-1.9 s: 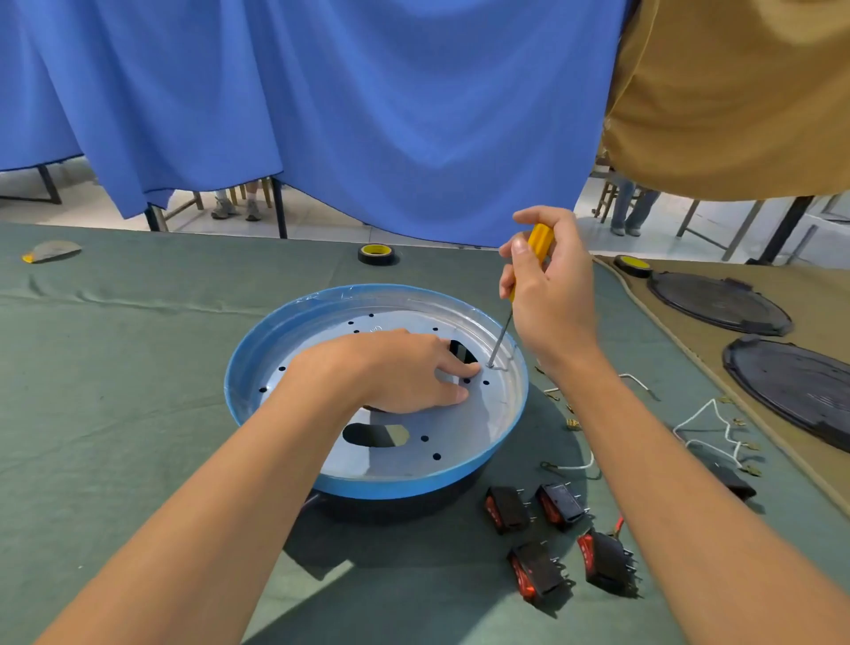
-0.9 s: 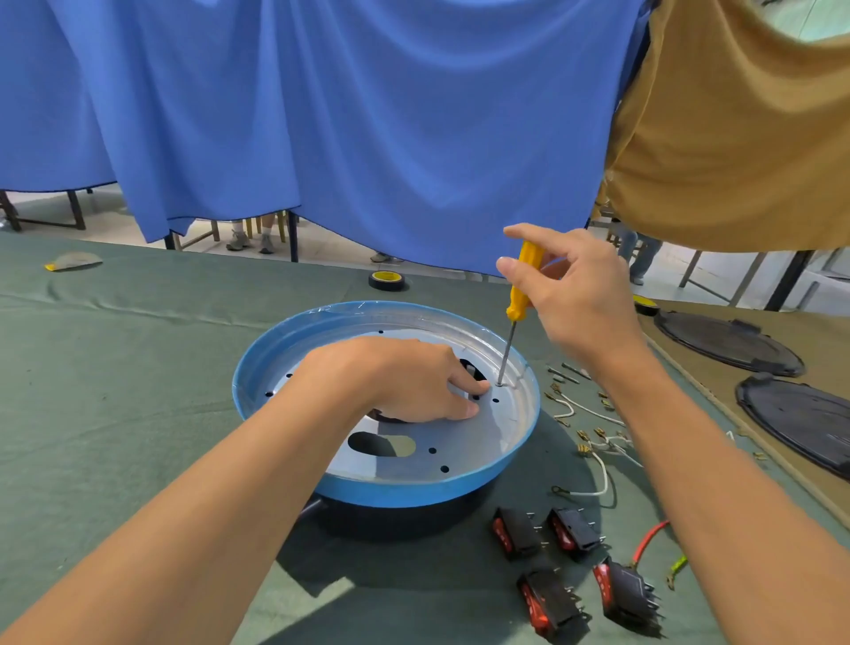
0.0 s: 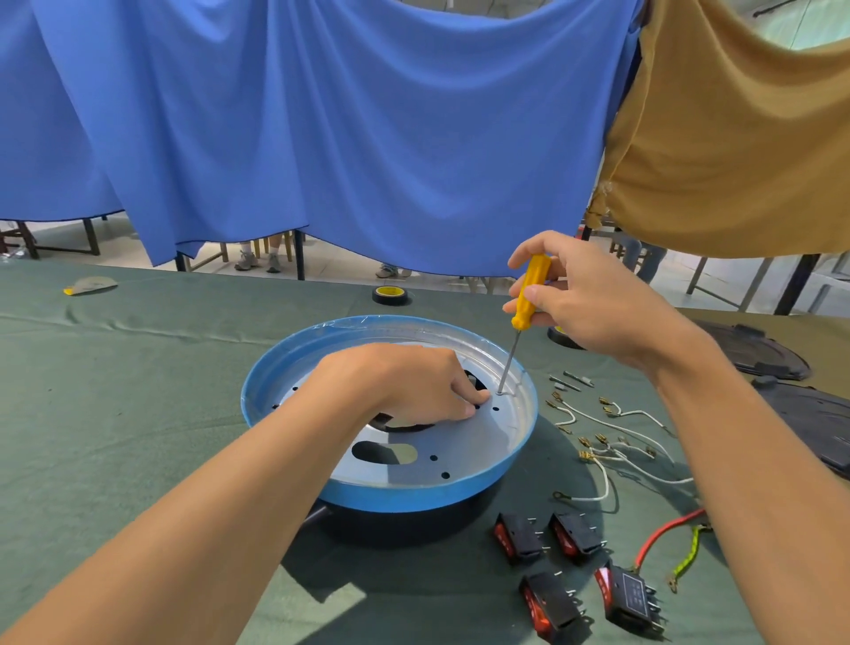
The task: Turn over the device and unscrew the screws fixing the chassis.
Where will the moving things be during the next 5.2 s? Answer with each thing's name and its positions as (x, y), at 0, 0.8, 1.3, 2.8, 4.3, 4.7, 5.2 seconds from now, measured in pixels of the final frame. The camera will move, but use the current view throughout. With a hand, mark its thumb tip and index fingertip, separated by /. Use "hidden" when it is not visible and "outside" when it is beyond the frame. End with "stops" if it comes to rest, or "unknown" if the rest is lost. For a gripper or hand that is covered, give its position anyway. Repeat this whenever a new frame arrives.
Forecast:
left hand: (478, 395)/(496, 396) (491, 393)/(476, 397) stops
right hand: (525, 286)/(507, 270) (504, 276)/(541, 282) (512, 288)/(531, 284) (513, 278)/(546, 294) (497, 278)/(534, 281) (500, 276)/(537, 283) (513, 289)/(525, 283)

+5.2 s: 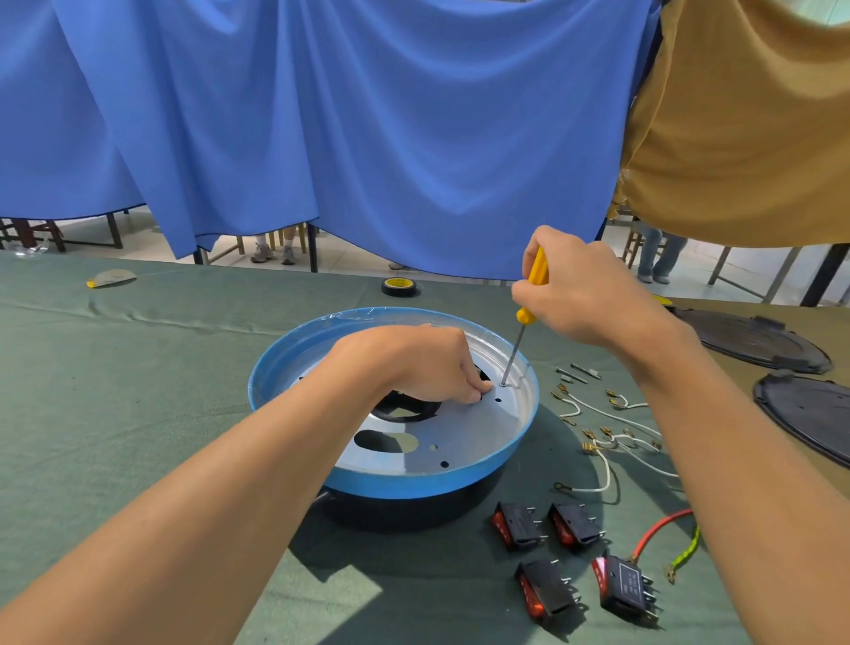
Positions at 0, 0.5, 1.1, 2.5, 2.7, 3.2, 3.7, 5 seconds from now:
right hand: (516, 281)/(528, 275) (517, 284)/(532, 279) (498, 269)/(532, 278) (516, 282)/(530, 273) (509, 264)/(540, 277) (515, 281)/(529, 271) (502, 275)/(530, 276) (516, 281)/(532, 277)

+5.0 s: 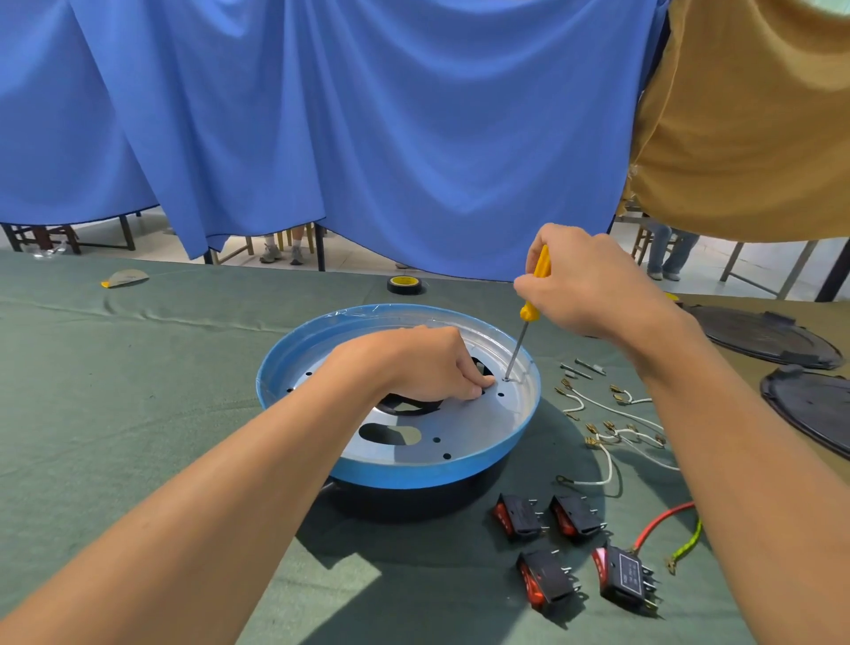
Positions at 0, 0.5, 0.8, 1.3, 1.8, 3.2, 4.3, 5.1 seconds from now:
right hand: (518, 277)/(534, 273) (516, 279)/(535, 270) (526, 274)/(539, 270) (507, 269)/(536, 269) (506, 270)/(527, 268) (509, 265)/(540, 269) (502, 261)/(538, 277) (508, 264)/(539, 271)

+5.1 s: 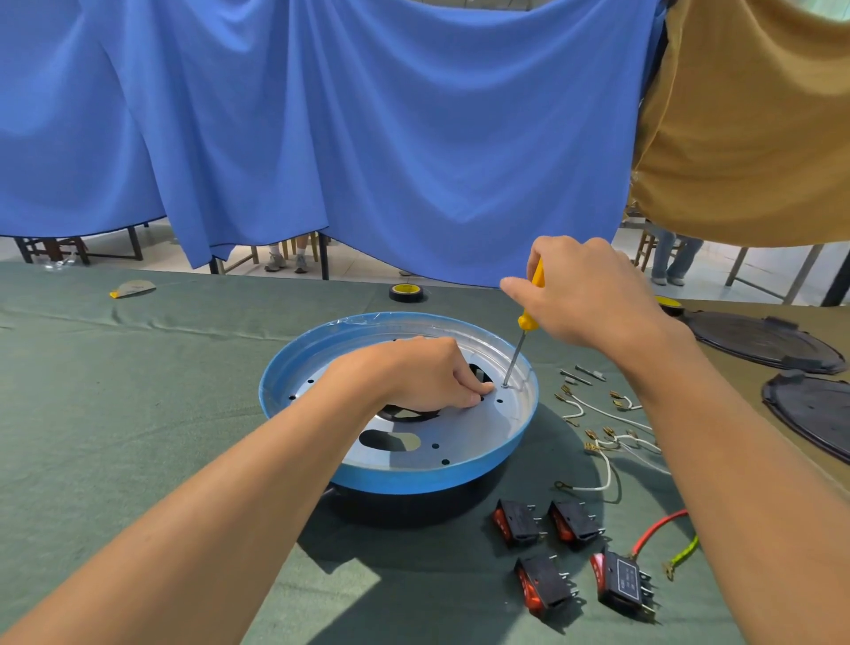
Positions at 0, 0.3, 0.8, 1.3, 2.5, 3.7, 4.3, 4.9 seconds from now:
left hand: (485, 384)/(495, 390) (486, 385)/(496, 391) (483, 383)/(495, 390) (484, 384)/(496, 390) (484, 385)/(494, 390) (497, 388)/(485, 399) (495, 384)/(474, 394) (493, 384)/(474, 393)
right hand: (506, 272)/(536, 279) (502, 268)/(538, 280) (513, 266)/(542, 283) (521, 281)/(533, 284) (494, 265)/(537, 277) (505, 305)/(531, 313) (511, 317)/(523, 312) (485, 288)/(545, 299)

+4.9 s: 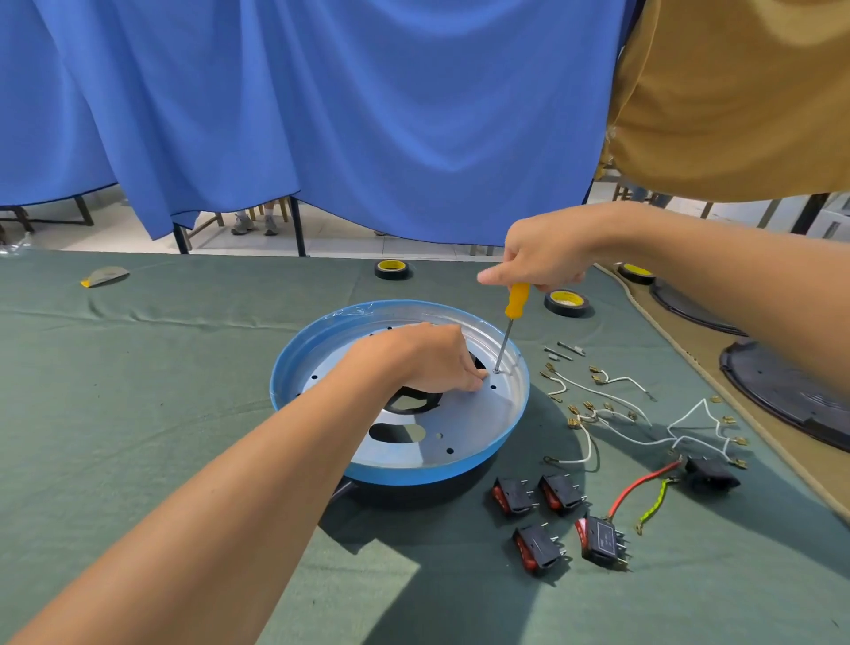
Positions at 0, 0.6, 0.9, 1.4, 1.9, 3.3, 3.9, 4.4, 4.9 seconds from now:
right hand: (478, 282)/(534, 292) (477, 292)/(503, 295) (484, 283)/(490, 289) (492, 274)/(535, 285) (481, 273)/(529, 282) (486, 262)/(542, 271) (497, 279)/(521, 286) (496, 280)/(512, 285) (508, 288)/(510, 269)

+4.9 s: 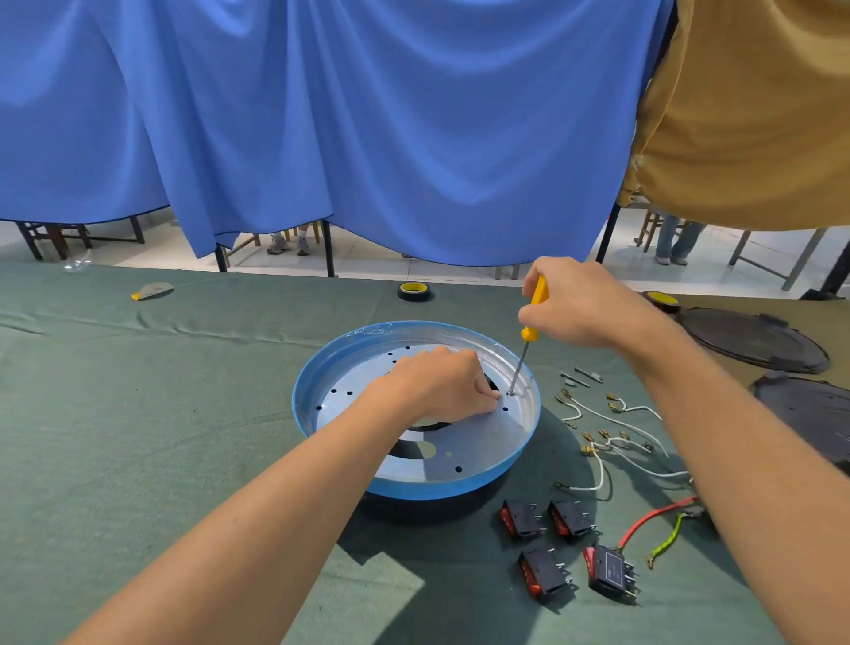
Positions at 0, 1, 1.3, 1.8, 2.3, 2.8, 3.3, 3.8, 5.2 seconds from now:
yellow-handled screwdriver: (530, 332) (521, 328) (537, 320) (572, 300) (546, 336) (609, 317) (613, 337) (611, 352) (515, 334)
small metal screw: (510, 394) (514, 389) (517, 385) (518, 375) (518, 366) (572, 362) (603, 369) hidden hidden
left hand: (499, 393)/(486, 401) (505, 388)/(513, 388) (513, 386)/(513, 386) (521, 374)/(511, 373) (522, 362)/(507, 357) (523, 359)/(509, 340) (517, 357)/(511, 343) (513, 360)/(510, 339) (482, 419)/(433, 439)
right hand: (522, 312)/(524, 294) (519, 313)/(495, 265) (540, 302)/(521, 247) (574, 275)/(583, 217) (523, 366)/(507, 321) (557, 345)/(564, 350) (592, 362)/(607, 358) (594, 365)/(612, 360) (502, 295)/(502, 278)

